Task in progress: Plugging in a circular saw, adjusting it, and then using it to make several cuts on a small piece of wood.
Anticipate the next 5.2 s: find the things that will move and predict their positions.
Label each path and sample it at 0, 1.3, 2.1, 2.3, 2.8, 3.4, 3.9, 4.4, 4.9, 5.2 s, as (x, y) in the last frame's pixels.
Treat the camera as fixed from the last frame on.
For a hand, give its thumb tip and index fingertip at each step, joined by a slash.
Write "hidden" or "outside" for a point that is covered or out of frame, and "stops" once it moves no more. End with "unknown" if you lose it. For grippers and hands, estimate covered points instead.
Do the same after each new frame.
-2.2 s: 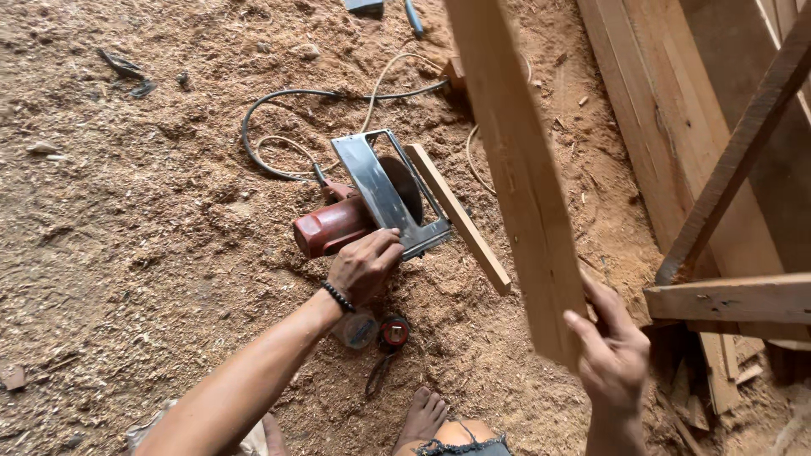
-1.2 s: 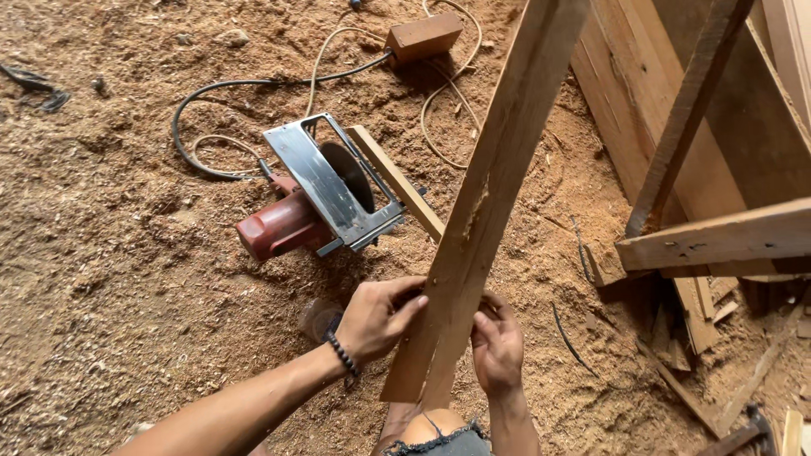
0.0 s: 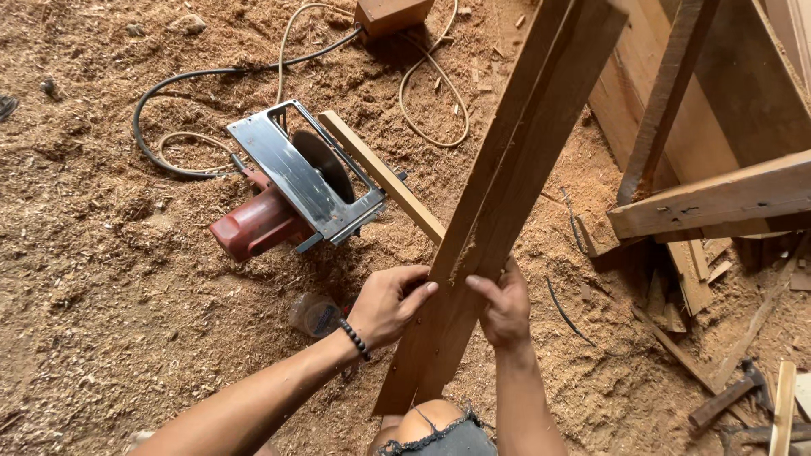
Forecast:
wooden plank: (501, 196) (520, 188) (535, 241) (465, 304) (431, 325) (447, 304) (434, 292) (426, 283) (406, 254) (398, 243)
left hand: (429, 286)/(434, 279) (451, 293)/(445, 288) (456, 310)/(451, 309) (437, 299)/(438, 294) (395, 308)/(410, 296) (336, 256)/(342, 232) (336, 260)/(343, 231) (333, 262)/(340, 236) (341, 251)/(342, 231) (336, 241)/(345, 229)
right hand: (468, 282)/(480, 260) (451, 300)/(493, 273) (569, 280)/(649, 263) (517, 320)/(539, 266) (517, 371)/(521, 361) (527, 374)/(536, 356) (516, 351)/(524, 334) (500, 330)/(509, 315) (473, 301)/(480, 290) (461, 286)/(468, 276)

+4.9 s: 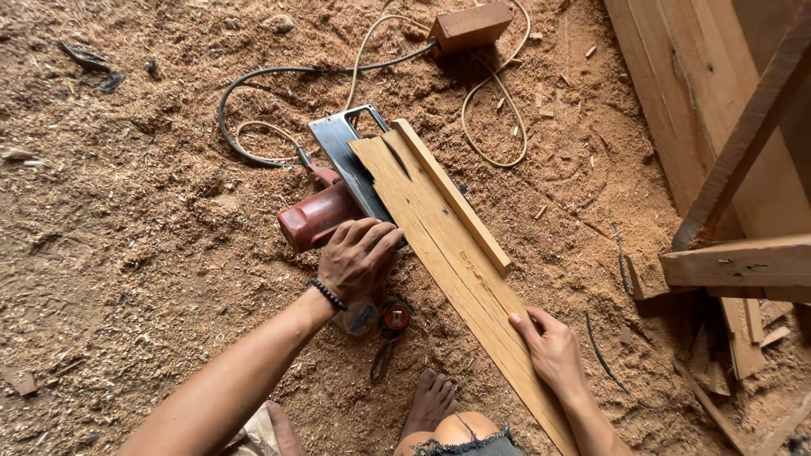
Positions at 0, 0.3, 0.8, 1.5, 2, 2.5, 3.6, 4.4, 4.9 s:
wooden plank: (454, 269) (448, 256) (436, 238) (437, 246) (429, 234) (419, 223) (397, 208) (395, 188) (419, 196)
thin tan wood strip: hidden hidden hidden hidden hidden hidden (431, 127) (578, 218) (552, 216)
left hand: (399, 257)/(404, 238) (396, 247)/(406, 236) (397, 248)/(402, 236) (387, 238)/(405, 228) (384, 236)/(403, 231) (388, 237)/(404, 231) (399, 251)/(401, 238) (428, 279)/(408, 256) (437, 281)/(425, 256)
right hand: (518, 326)/(523, 316) (507, 309)/(513, 300) (485, 284)/(503, 288) (525, 348)/(542, 362) (514, 326)/(521, 339) (503, 310)/(517, 325) (499, 316)/(503, 314) (543, 322)/(561, 307) (486, 350)/(481, 352)

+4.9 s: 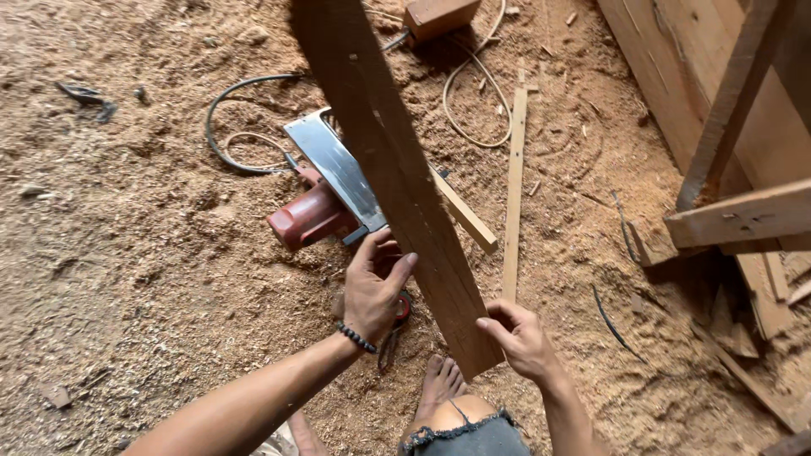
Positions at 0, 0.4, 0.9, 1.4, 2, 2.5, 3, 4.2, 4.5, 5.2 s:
wooden plank: (395, 184) (529, 216) (468, 306) (491, 296) (497, 297) (487, 287) (475, 271) (447, 234) (438, 222) (437, 220)
left hand: (416, 263)/(404, 240) (426, 276)/(439, 247) (423, 294)/(449, 280) (411, 273)/(419, 257) (397, 236)/(411, 224) stops
right hand: (482, 329)/(478, 331) (501, 299)/(507, 284) (534, 349)/(534, 295) (553, 413)/(573, 352) (566, 417)/(574, 367) (554, 397)/(562, 348) (540, 380)/(549, 330) (474, 305)/(486, 263) (456, 289)/(474, 254) (497, 297)/(474, 272)

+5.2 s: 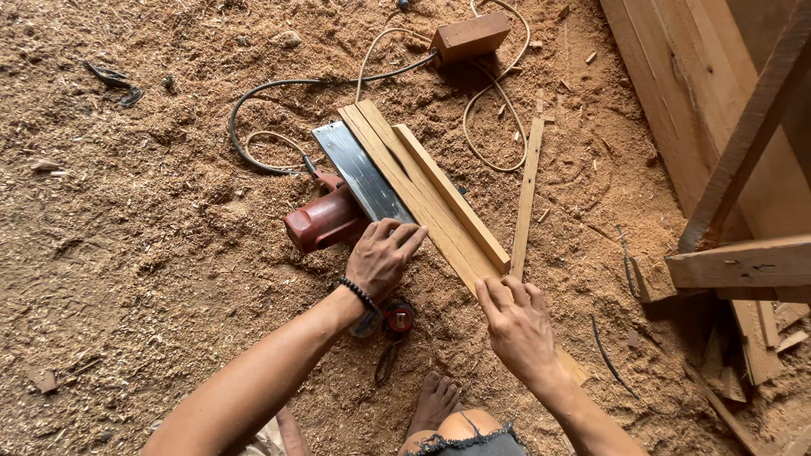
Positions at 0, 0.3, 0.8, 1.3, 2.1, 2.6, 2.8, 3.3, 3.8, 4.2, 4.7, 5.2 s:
wooden plank: (451, 238) (439, 222) (423, 197) (462, 163) (614, 317) (561, 352) (525, 312) (497, 319) (488, 303) (485, 298) (474, 272) (443, 237)
left hand: (409, 247)/(422, 239) (411, 247)/(424, 238) (412, 246)/(422, 242) (412, 250)/(411, 253) (499, 329)/(505, 300) (468, 321)/(469, 297) (474, 296)/(478, 269) (419, 277)/(431, 246) (415, 273)/(422, 242) (413, 269)/(423, 242) (412, 273)/(424, 242) (410, 253)/(423, 233)
right hand: (504, 320)/(483, 293) (494, 302)/(471, 277) (473, 270)/(451, 249) (513, 259)/(501, 234) (617, 355)/(711, 364) (641, 414)/(646, 342) (598, 419)/(614, 381) (548, 443)/(566, 388) (545, 424)/(564, 367) (545, 413)/(562, 358) (515, 370)/(532, 320) (480, 324)/(495, 277)

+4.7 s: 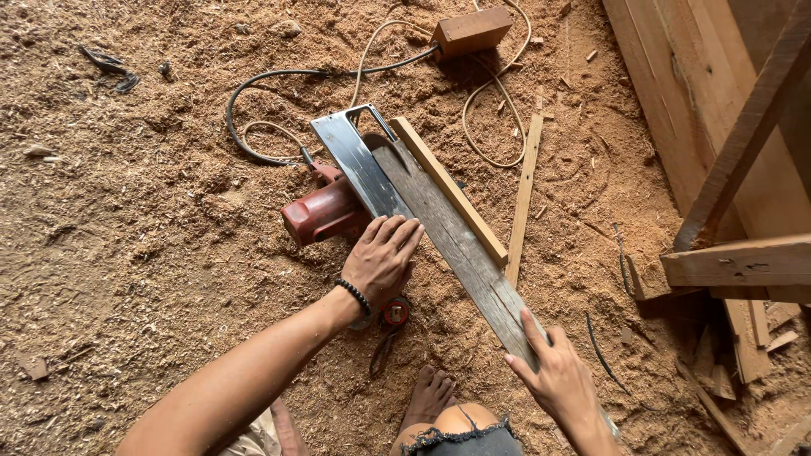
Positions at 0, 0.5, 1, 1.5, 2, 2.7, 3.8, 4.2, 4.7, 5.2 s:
wooden plank: (471, 266) (442, 231) (442, 233) (421, 207) (399, 185) (389, 176) (399, 189) (385, 184) (344, 177) (324, 182)
thin grey wood strip: hidden hidden hidden hidden (419, 164) (408, 164) (493, 191) stops
left hand: (410, 265)/(422, 234) (408, 245)/(422, 225) (407, 239)/(422, 224) (402, 236)/(420, 222) (413, 238)/(418, 231) (410, 235)/(418, 228) (408, 240)/(418, 227) (373, 275)/(367, 274) (333, 233)/(339, 243) (339, 209)/(338, 202)
right hand: (511, 363)/(528, 314) (477, 317)/(493, 271) (520, 382)/(531, 330) (497, 338)/(502, 287) (471, 309)/(473, 257) (478, 310)/(483, 265) (493, 305)/(485, 297) (490, 323)/(483, 309) (471, 325)/(464, 310) (461, 322)/(454, 308)

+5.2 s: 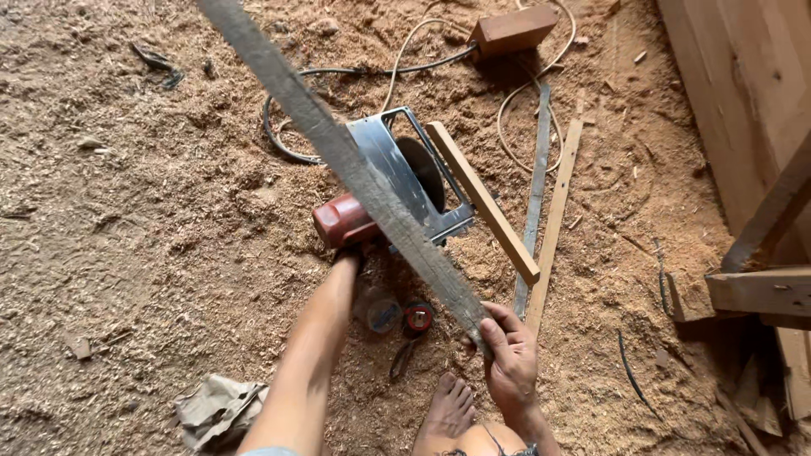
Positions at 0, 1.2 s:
wooden plank: (355, 177) (207, 211)
left hand: (367, 204)/(366, 196) (377, 305)/(388, 317)
right hand: (488, 328)/(480, 313) (434, 341)/(443, 307)

